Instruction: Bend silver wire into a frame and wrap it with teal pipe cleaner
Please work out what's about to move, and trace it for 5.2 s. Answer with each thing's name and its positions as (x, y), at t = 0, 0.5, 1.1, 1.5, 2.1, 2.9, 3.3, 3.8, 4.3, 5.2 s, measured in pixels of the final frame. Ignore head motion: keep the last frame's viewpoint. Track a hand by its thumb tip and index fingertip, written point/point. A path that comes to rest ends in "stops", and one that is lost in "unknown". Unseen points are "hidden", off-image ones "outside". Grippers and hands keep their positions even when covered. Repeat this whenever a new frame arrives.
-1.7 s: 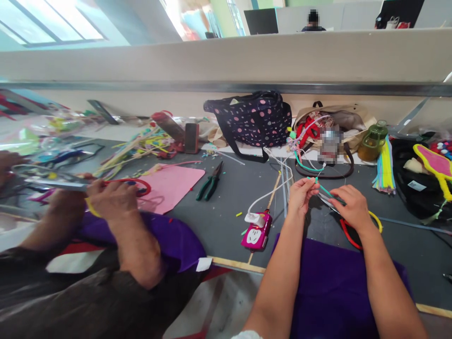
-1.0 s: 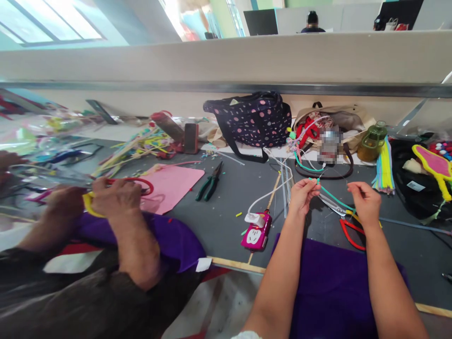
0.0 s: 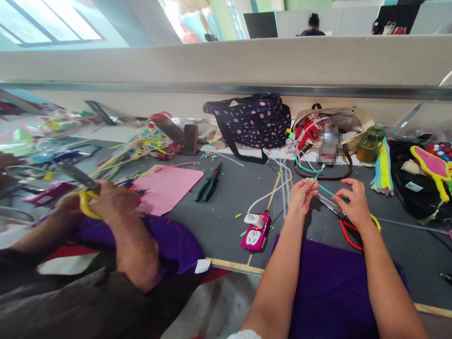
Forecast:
silver wire frame with teal pipe cleaner: (322, 186) (358, 177) (354, 191) (337, 180) (314, 172) (311, 169) (307, 169) (316, 174) (320, 176) (321, 171)
scissors with red and yellow handles: (347, 221) (347, 221) (347, 221) (347, 221) (347, 219) (355, 196) (338, 203) (335, 203) (335, 202) (346, 196)
left hand: (316, 179)/(313, 182) (307, 172)/(316, 171) (349, 200)/(346, 198) (331, 185)/(329, 183) (314, 177)/(310, 172) (311, 176)/(306, 168) (306, 175)/(300, 169) (317, 179)/(311, 175) (320, 181)/(314, 178) (310, 177)/(305, 174)
right hand: (334, 196)/(336, 198) (353, 184)/(355, 186) (361, 183)/(361, 188) (346, 188)/(348, 188) (351, 227)/(350, 213) (348, 202)/(352, 192) (330, 206)/(331, 197) (326, 204)/(329, 198) (325, 202)/(328, 197) (340, 199)/(342, 189)

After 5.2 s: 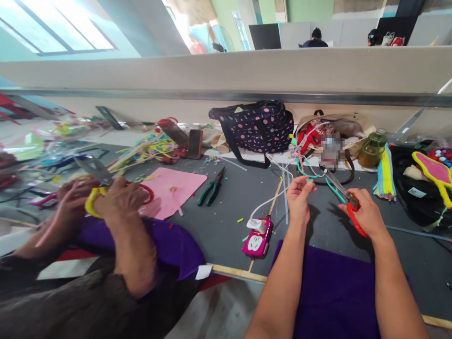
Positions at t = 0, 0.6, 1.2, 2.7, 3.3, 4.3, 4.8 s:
silver wire frame with teal pipe cleaner: (323, 177) (322, 187) (335, 193) (340, 195) (337, 196) (341, 196) (341, 196)
scissors with red and yellow handles: (348, 202) (342, 216) (340, 219) stops
left hand: (313, 183)/(308, 180) (313, 184)/(309, 181) (329, 193)/(327, 189) (332, 192)/(328, 190) (336, 193)/(332, 191) (341, 197)/(338, 195) (341, 197)/(338, 195)
right hand: (342, 204)/(345, 195) (345, 223)/(337, 209) (353, 190)/(347, 193) (359, 190)/(359, 196) (340, 199)/(337, 196) (341, 200)/(340, 202) (342, 200)/(341, 202)

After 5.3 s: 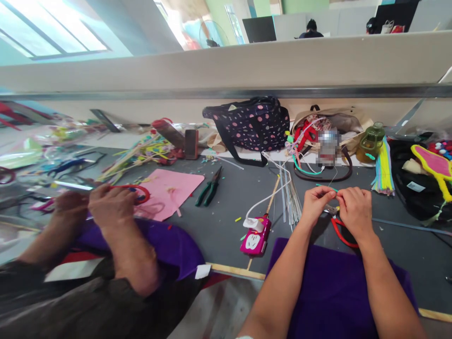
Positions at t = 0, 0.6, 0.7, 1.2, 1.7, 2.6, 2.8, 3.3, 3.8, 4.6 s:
left hand: (338, 194)/(336, 194) (334, 193)/(333, 194) (334, 193)/(333, 194) (332, 192)/(330, 192) (334, 192)/(330, 191) (335, 193)/(330, 188) stops

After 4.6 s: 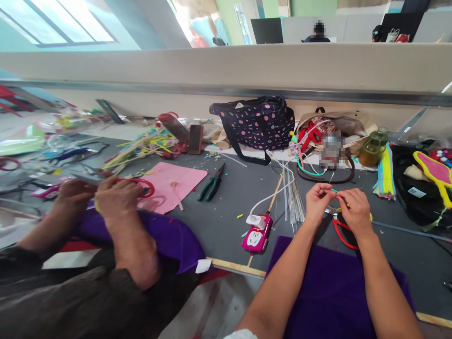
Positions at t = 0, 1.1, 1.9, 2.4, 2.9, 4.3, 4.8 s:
left hand: (337, 193)/(331, 188) (336, 190)/(332, 189) (339, 194)/(331, 190) (319, 181)/(322, 179) (327, 183)/(334, 187) (331, 187)/(331, 191) (340, 193)/(339, 186)
right hand: (339, 197)/(337, 197) (347, 190)/(348, 193) (345, 193)/(344, 195) (342, 194)/(343, 198) (361, 188)/(360, 180) (356, 188)/(354, 189) (353, 189)/(351, 190)

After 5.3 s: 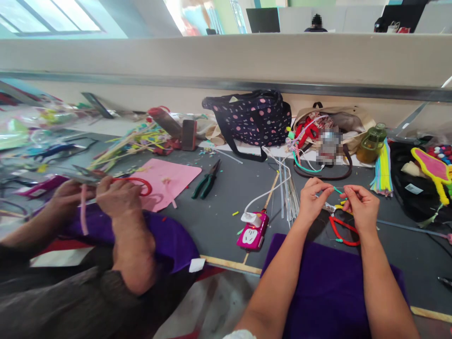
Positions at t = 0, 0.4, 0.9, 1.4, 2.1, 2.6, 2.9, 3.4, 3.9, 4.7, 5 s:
silver wire frame with teal pipe cleaner: (339, 191) (336, 189) (339, 192) (341, 193) (342, 195) (342, 195) (335, 189) (331, 187) (332, 191) (333, 188) (330, 186)
left hand: (334, 189)/(335, 189) (322, 181)/(325, 180) (331, 189)/(334, 190) (337, 193)/(341, 190) (339, 194)/(343, 191) (338, 194)/(343, 191) (328, 187)/(332, 183) (312, 177)/(313, 174) (310, 176)/(317, 179) (324, 184)/(329, 182) (318, 181)/(323, 179)
right hand: (346, 188)/(344, 188) (362, 184)/(361, 186) (352, 188)/(351, 182) (350, 191)/(345, 188) (351, 190)/(346, 189) (352, 190)/(346, 188) (352, 188)/(352, 182) (365, 183)/(362, 184) (358, 187)/(358, 186) (354, 187)/(348, 186) (343, 193)/(342, 194)

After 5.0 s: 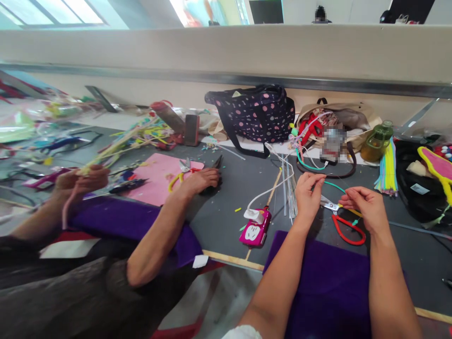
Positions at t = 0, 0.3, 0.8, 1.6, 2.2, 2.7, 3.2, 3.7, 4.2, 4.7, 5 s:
silver wire frame with teal pipe cleaner: (334, 185) (333, 185) (331, 184) (344, 190) (342, 187) (343, 188) (342, 188) (339, 187) (342, 190) stops
left hand: (323, 179)/(327, 177) (322, 179)/(326, 176) (317, 177)/(321, 175) (337, 189)/(343, 187) (336, 190)/(342, 188) (338, 190)/(344, 189) (336, 190)/(342, 187) (329, 179)/(323, 171) (348, 205)/(347, 188) (333, 184)/(335, 180) (328, 177)/(338, 183)
right hand: (348, 191)/(346, 193) (344, 193)/(343, 196) (339, 201)/(339, 204) (351, 191)/(348, 190) (348, 191)/(344, 188) (349, 191)/(345, 191) (349, 191)/(345, 189) (372, 182)/(371, 184) (379, 181)/(376, 182) (356, 185)/(357, 181) (359, 184)/(359, 181)

